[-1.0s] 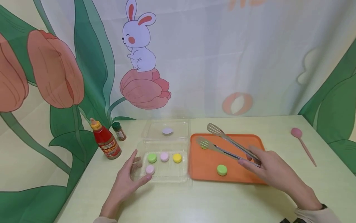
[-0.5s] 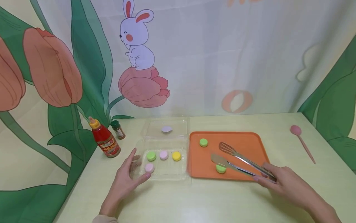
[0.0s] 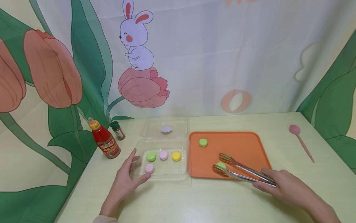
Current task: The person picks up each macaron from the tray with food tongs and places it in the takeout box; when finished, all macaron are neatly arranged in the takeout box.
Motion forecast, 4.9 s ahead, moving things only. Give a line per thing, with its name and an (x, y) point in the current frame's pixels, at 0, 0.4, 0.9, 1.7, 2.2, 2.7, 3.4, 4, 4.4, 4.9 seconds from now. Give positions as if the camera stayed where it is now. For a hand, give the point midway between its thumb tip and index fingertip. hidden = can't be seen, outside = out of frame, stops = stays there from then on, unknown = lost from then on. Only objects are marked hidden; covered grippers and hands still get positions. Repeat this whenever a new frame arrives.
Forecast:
metal food tongs: (246, 172) (248, 174) (246, 168) (197, 156) (187, 160) (183, 162) (184, 164) (193, 148) (215, 131) (228, 132)
green macaron: (221, 167) (221, 166) (219, 160) (173, 154) (163, 160) (162, 164) (164, 167) stops
right hand: (253, 179) (253, 180) (253, 175) (210, 161) (197, 163) (194, 164) (193, 165) (203, 154) (222, 142) (229, 140)

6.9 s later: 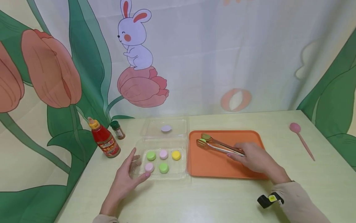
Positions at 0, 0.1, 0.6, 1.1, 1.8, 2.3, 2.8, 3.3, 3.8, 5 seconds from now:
metal food tongs: (223, 147) (223, 147) (224, 146) (216, 143) (201, 160) (193, 162) (192, 161) (193, 161) (196, 152) (273, 130)
green macaron: (203, 141) (203, 142) (203, 140) (192, 135) (177, 158) (174, 164) (175, 165) stops
right hand: (225, 152) (226, 152) (227, 151) (223, 151) (211, 162) (204, 163) (200, 162) (200, 163) (206, 157) (270, 142)

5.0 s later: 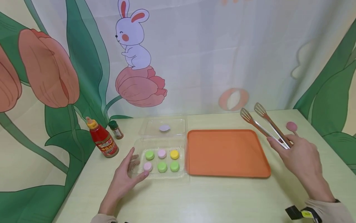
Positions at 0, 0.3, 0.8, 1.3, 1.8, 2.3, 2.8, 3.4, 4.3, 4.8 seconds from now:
metal food tongs: (269, 129) (281, 133) (283, 143) (283, 147) (282, 151) stops
right hand: (266, 141) (276, 144) (278, 145) (277, 149) (278, 152) (276, 147) (259, 129) (210, 123) (188, 131) (185, 134)

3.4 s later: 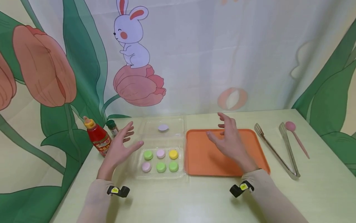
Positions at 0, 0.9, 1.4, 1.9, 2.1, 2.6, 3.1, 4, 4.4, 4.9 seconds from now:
clear plastic hinged takeout box: (161, 148) (161, 148) (161, 148) (161, 143) (160, 143) (158, 152) (158, 158) stops
left hand: (141, 130) (140, 137) (139, 137) (138, 136) (138, 136) (137, 137) (136, 139) (136, 139) (134, 141) (130, 157)
right hand: (209, 122) (187, 131) (184, 134) (184, 132) (184, 132) (183, 135) (185, 137) (184, 155) (183, 158) (183, 159)

